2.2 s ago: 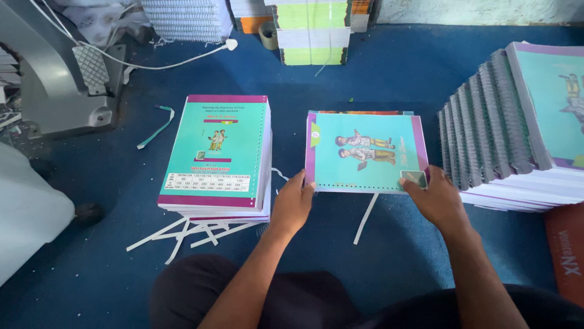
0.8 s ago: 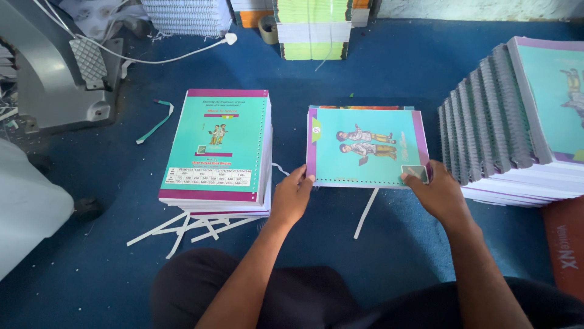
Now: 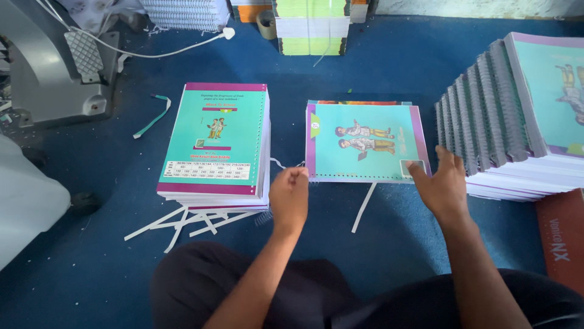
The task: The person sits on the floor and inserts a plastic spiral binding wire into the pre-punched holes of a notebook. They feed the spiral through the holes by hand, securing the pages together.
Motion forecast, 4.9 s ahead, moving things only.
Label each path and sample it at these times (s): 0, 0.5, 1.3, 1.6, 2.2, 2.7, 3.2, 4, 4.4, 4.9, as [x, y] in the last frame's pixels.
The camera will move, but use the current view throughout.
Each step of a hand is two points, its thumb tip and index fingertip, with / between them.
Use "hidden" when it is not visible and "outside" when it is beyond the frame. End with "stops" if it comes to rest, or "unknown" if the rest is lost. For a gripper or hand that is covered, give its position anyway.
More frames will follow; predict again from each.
clear plastic spiral coil: [265, 217] [281, 192] [280, 190] [285, 190] [286, 191] [284, 188] [285, 188] [284, 184] [300, 179] [315, 182]
left hand: [303, 175]/[305, 173] [306, 178]/[311, 178] [315, 179]/[305, 177] [308, 172]/[318, 182] [312, 172]/[319, 183] [313, 172]/[315, 180] [307, 174]/[319, 189] [308, 175]/[312, 184] [283, 164]/[294, 165] [316, 165]/[303, 159]
right hand: [410, 164]/[443, 145] [370, 178]/[369, 172] [328, 188]/[327, 195] [328, 181]/[318, 187] [327, 178]/[318, 186] [328, 179]/[318, 185] [327, 173]/[318, 185] [325, 170]/[319, 185] [400, 168]/[380, 182] [441, 164]/[441, 167]

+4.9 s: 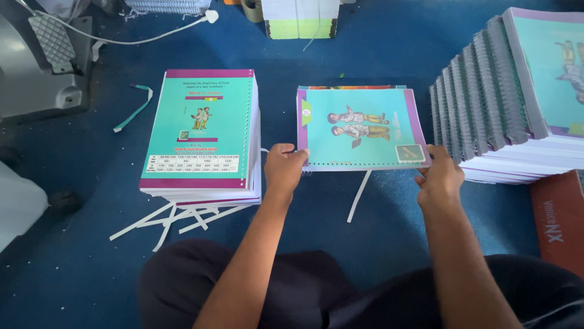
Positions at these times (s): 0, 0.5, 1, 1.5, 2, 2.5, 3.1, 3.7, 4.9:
teal and purple punched notebook: [362, 128] [357, 130] [351, 131] [349, 106] [348, 111] [353, 109] [354, 109] [357, 129] [352, 138]
clear plastic spiral coil: [305, 170] [293, 171] [284, 169] hidden hidden hidden hidden hidden hidden
left hand: [305, 152]/[292, 147] [304, 144]/[306, 148] [300, 135]/[297, 127] [286, 125]/[281, 111] [286, 119]/[276, 101] [289, 121]/[282, 107] [294, 123]/[283, 105] [310, 133]/[300, 116] [312, 145]/[283, 121]
right hand: [432, 147]/[431, 150] [413, 128]/[417, 140] [393, 143]/[393, 138] [385, 132]/[392, 109] [388, 130]/[390, 115] [390, 126]/[398, 109] [388, 128]/[395, 112] [399, 132]/[403, 124] [391, 143]/[405, 124]

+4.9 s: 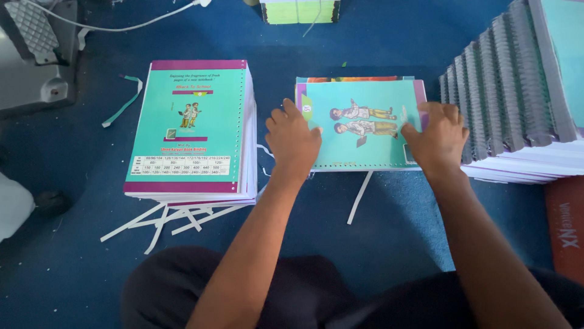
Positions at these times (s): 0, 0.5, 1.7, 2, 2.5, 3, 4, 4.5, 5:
left hand: [317, 132]/[284, 103] [313, 121]/[314, 137] [318, 167]/[298, 161] [319, 161]/[310, 164] [303, 162]/[297, 166] [296, 155]/[302, 162] [298, 154]/[307, 163] [304, 161]/[304, 165] [301, 161]/[304, 164]
right hand: [407, 130]/[424, 108] [411, 118]/[417, 122] [335, 163]/[337, 183] [329, 166]/[331, 182] [331, 166]/[332, 185] [323, 169]/[320, 166] [316, 170]/[313, 170] [323, 169]/[323, 170] [326, 166]/[322, 169]

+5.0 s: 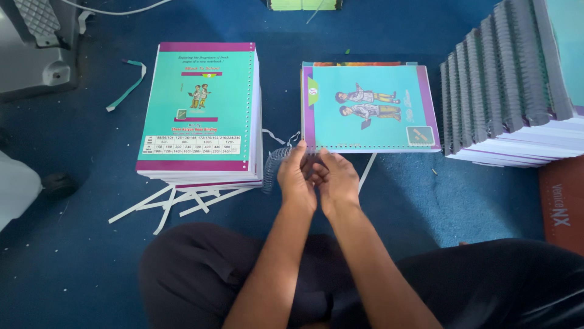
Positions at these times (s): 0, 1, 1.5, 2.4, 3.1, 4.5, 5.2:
left hand: [301, 146]/[304, 149] [297, 149]/[297, 152] [300, 139]/[303, 148] [298, 161]/[297, 152] [298, 154]/[304, 149] [313, 153]/[305, 147] [312, 151]/[302, 149]

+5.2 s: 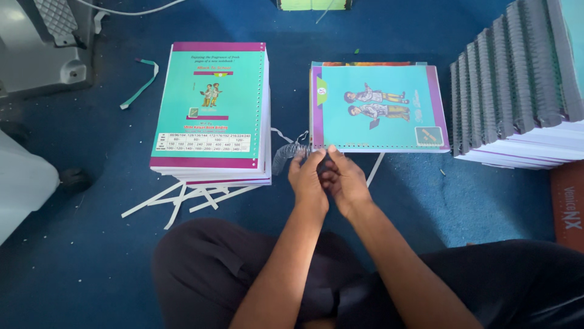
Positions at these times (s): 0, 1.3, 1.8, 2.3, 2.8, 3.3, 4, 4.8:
left hand: [319, 151]/[310, 149] [317, 144]/[320, 146] [324, 148]/[323, 149] [323, 141]/[326, 150] [317, 152]/[303, 147] [311, 143]/[312, 142] [309, 140]/[313, 144] [317, 142]/[313, 145]
right hand: [334, 149]/[331, 158] [345, 151]/[342, 155] [349, 143]/[333, 158] [335, 155]/[339, 149] [345, 144]/[333, 155] [336, 151]/[342, 144] [335, 149]/[334, 156] [347, 152]/[347, 155]

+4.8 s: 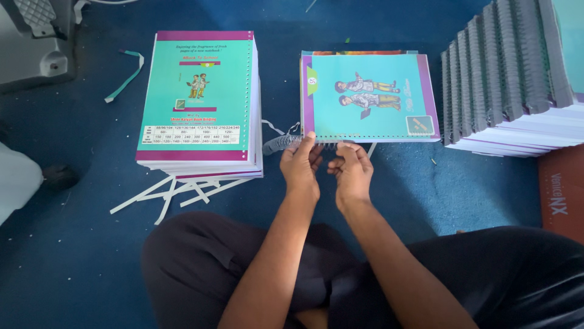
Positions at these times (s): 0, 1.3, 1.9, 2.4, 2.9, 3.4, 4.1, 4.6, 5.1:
right hand: [341, 145]/[341, 147] [334, 140]/[336, 140] [333, 139]/[336, 138] [333, 143]/[335, 135] [336, 136]/[337, 145] [342, 145]/[343, 145] [348, 136]/[340, 142] [336, 145]/[338, 133] [347, 135]/[335, 142]

